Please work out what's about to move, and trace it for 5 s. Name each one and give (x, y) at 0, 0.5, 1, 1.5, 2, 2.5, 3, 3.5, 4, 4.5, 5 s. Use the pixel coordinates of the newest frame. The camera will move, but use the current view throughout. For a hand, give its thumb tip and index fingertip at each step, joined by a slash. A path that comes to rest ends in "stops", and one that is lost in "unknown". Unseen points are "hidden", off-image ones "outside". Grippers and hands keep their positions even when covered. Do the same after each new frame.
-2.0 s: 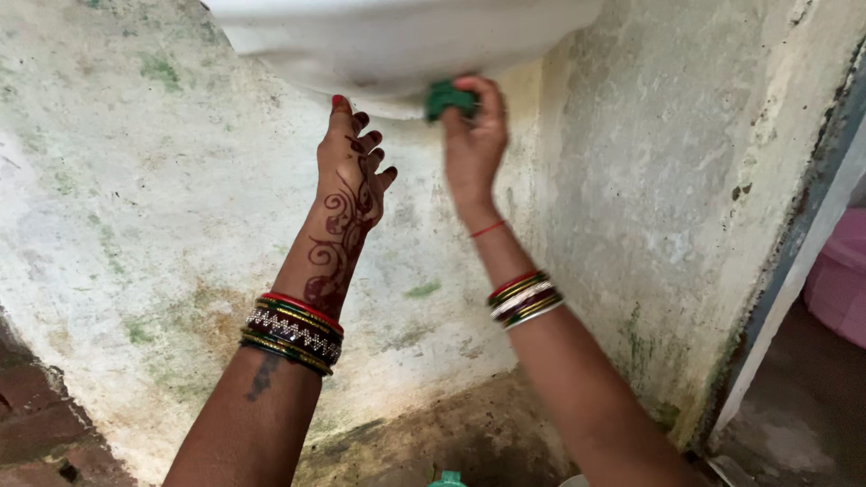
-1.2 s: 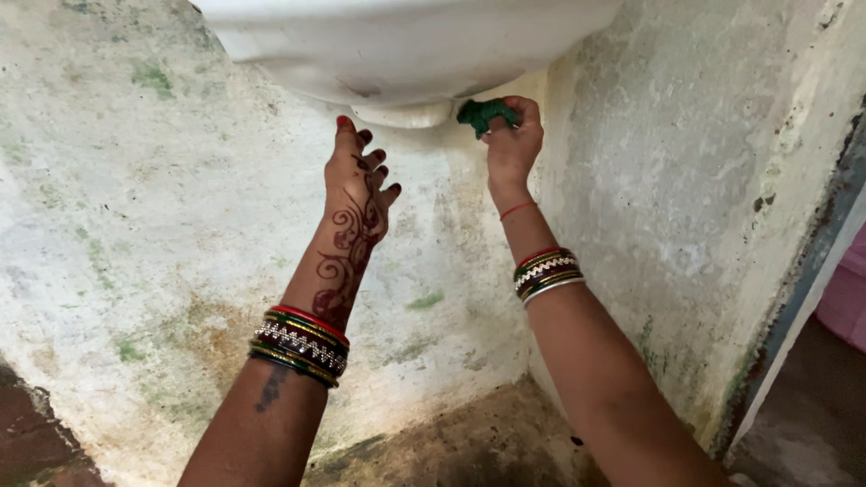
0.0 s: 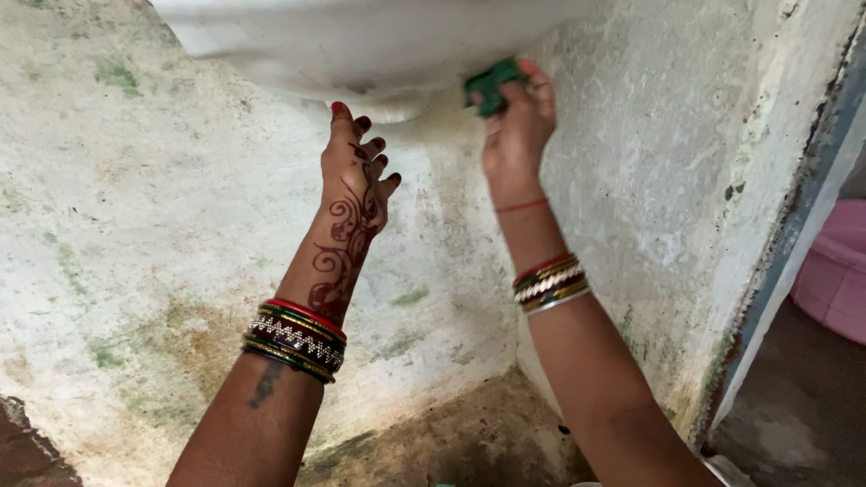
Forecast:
green scouring pad: (492, 85) (451, 87) (505, 73) (473, 101) (380, 112) (417, 115) (380, 114) (321, 105) (275, 95) (314, 95) (302, 77)
left hand: (336, 105)/(364, 125) (354, 109)/(379, 126) (365, 109)/(364, 125) (355, 116)/(354, 130) (302, 119)/(313, 136) (276, 137)/(295, 153) (249, 136)/(267, 150) (222, 142)/(247, 156) (220, 143)/(251, 156) (207, 131)/(240, 146) (216, 131)/(248, 146)
right hand: (506, 81)/(515, 63) (454, 89)/(465, 64) (506, 76)/(520, 52) (479, 98)/(497, 80) (389, 114)/(404, 96) (425, 108)/(439, 99) (393, 107)/(405, 96) (334, 100)/(343, 90) (281, 86)/(274, 89) (321, 86)/(314, 79) (311, 72)/(316, 58)

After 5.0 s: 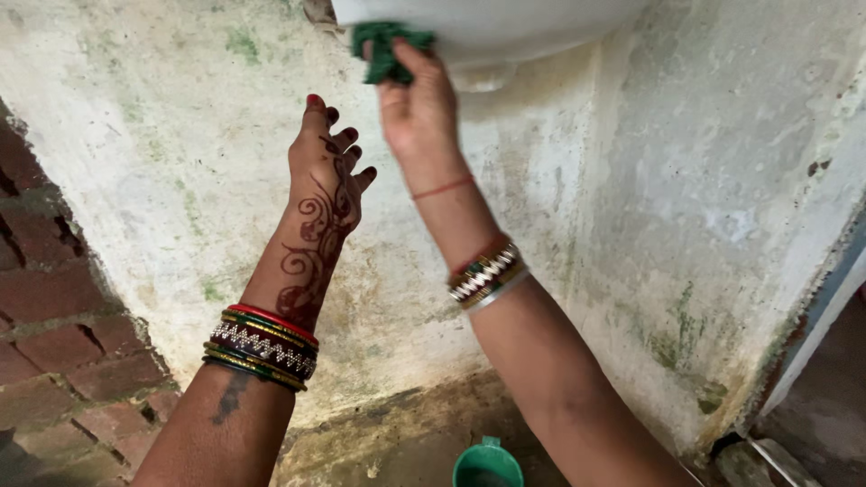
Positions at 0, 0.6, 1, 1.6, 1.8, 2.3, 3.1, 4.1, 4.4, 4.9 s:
green scouring pad: (388, 50) (511, 57) (532, 61) (534, 53) (641, 44) (588, 47) (605, 46) (516, 84) (485, 81) (404, 84)
left hand: (312, 98)/(332, 116) (346, 102)/(361, 117) (393, 80)/(395, 97) (419, 86)/(418, 86) (427, 91)/(421, 91) (443, 98)/(439, 97) (440, 103)/(438, 101) (392, 101)/(389, 106) (375, 105)/(370, 115) (384, 105)/(393, 110)
right hand: (398, 45)/(402, 31) (525, 47)/(543, 33) (538, 59)/(552, 36) (528, 63)/(533, 37) (642, 28)/(656, 8) (594, 42)/(600, 17) (609, 37)/(619, 14) (519, 78)/(530, 69) (490, 97)/(489, 76) (401, 121)/(400, 119)

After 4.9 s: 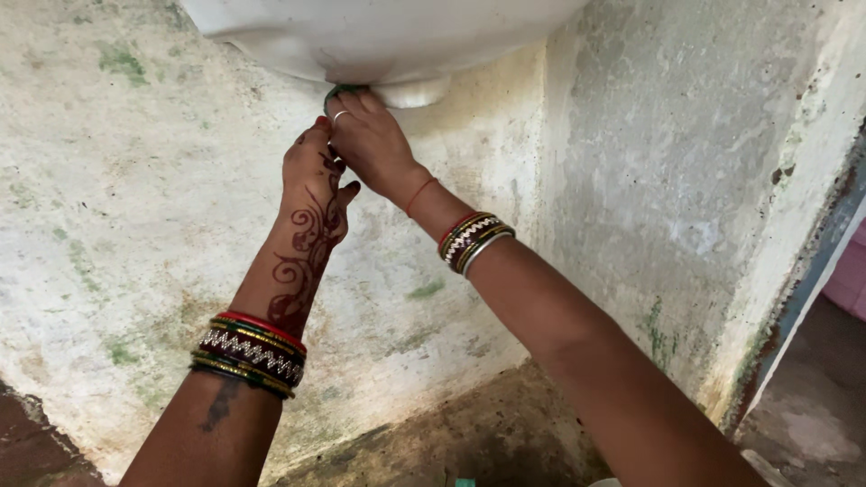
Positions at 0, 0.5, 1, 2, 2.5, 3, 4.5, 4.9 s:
green scouring pad: (345, 95) (447, 99) (415, 103) (379, 97) (408, 109) (398, 97) (281, 74) (378, 97)
left hand: (320, 119)/(334, 124) (356, 127)/(364, 121) (402, 92)/(415, 87) (383, 97)/(365, 93) (405, 98)/(403, 102) (404, 95)/(386, 91) (289, 78)/(252, 71) (375, 96)/(351, 76)
right hand: (344, 135)/(343, 134) (455, 116)/(434, 95) (416, 114)/(416, 82) (485, 127)/(477, 114) (457, 146)/(450, 139) (462, 130)/(452, 123) (486, 143)/(482, 131) (469, 134)/(464, 122)

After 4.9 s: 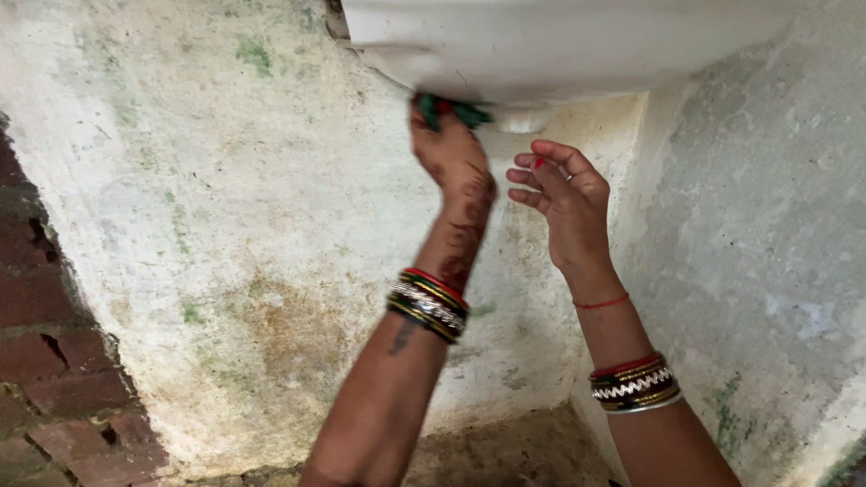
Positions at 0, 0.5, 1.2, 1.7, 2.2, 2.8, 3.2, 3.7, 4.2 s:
green scouring pad: (449, 110) (397, 90) (373, 90) (423, 99) (436, 98) (388, 79) (401, 76) (419, 70) (383, 75)
left hand: (447, 108)/(426, 85) (408, 106)/(367, 77) (372, 95)/(355, 70) (422, 102)/(400, 73) (455, 119)/(407, 88) (399, 101)/(379, 80) (421, 99)/(402, 73) (437, 91)/(419, 67) (399, 77)/(374, 61)
right hand: (542, 161)/(537, 148) (495, 178)/(511, 135) (515, 174)/(496, 137) (507, 189)/(495, 132) (500, 191)/(495, 129) (493, 189)/(483, 136) (490, 189)/(482, 136) stops

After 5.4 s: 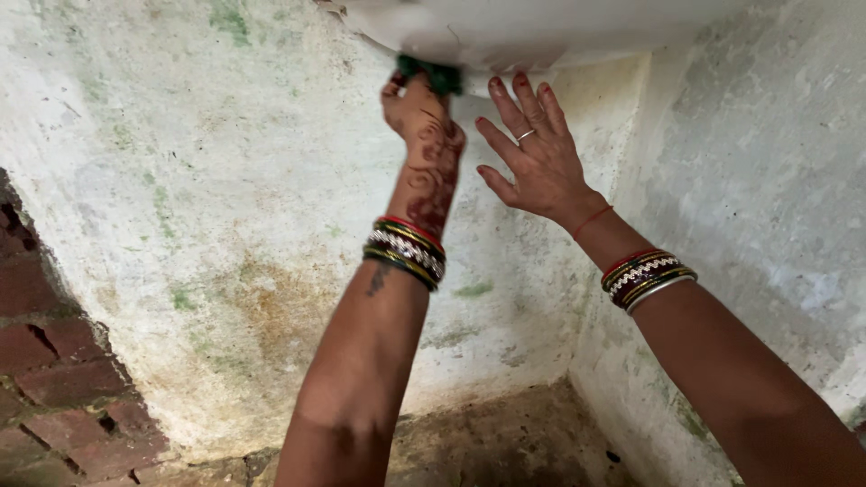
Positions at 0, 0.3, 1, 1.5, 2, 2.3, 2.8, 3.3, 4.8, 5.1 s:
green scouring pad: (429, 73) (462, 85) (451, 89) (452, 81) (411, 39) (362, 35) (391, 34) (455, 26) outside (568, 13)
left hand: (408, 66)/(408, 57) (455, 78)/(438, 74) (445, 81)/(433, 77) (439, 86)/(423, 78) (426, 51)/(409, 26) (369, 34)/(359, 20) (410, 49)/(396, 21) (472, 61)/(447, 15) (436, 21)/outside (555, 46)/(538, 4)
right hand: (480, 166)/(481, 124) (484, 165)/(484, 120) (485, 164)/(484, 125) (484, 162)/(483, 124) (488, 161)/(488, 128) (489, 162)/(490, 130) (488, 163)/(489, 132) (492, 165)/(488, 125) (483, 166)/(484, 135) (475, 170)/(509, 90)

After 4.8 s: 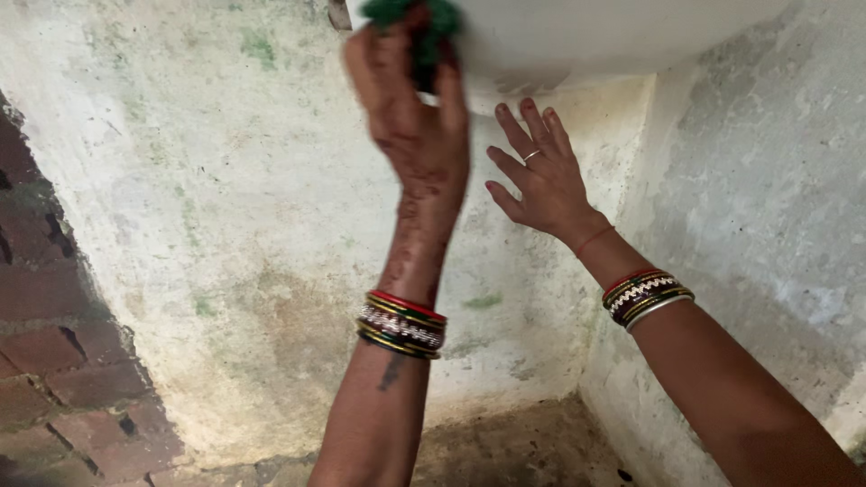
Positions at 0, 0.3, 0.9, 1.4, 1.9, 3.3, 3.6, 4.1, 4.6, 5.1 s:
green scouring pad: (417, 27) (574, 41) (652, 38) (583, 42) (569, 99) (646, 82) (550, 103) (534, 109) (659, 87) (707, 71)
left hand: (445, 49)/(415, 11) (561, 71)/(544, 32) (643, 62)/(618, 33) (578, 67)/(571, 33) (553, 128)/(564, 81) (511, 163)/(483, 115) (503, 152)/(477, 105) (499, 135)/(482, 108) (540, 124)/(524, 102) (577, 106)/(564, 110)
right hand: (491, 183)/(492, 153) (483, 188)/(516, 111) (493, 185)/(494, 131) (490, 192)/(503, 139) (594, 121)/(592, 86) (631, 87)/(636, 73) (545, 113)/(547, 103) (531, 119)/(536, 110) (658, 95)/(673, 75) (719, 70)/(733, 47)

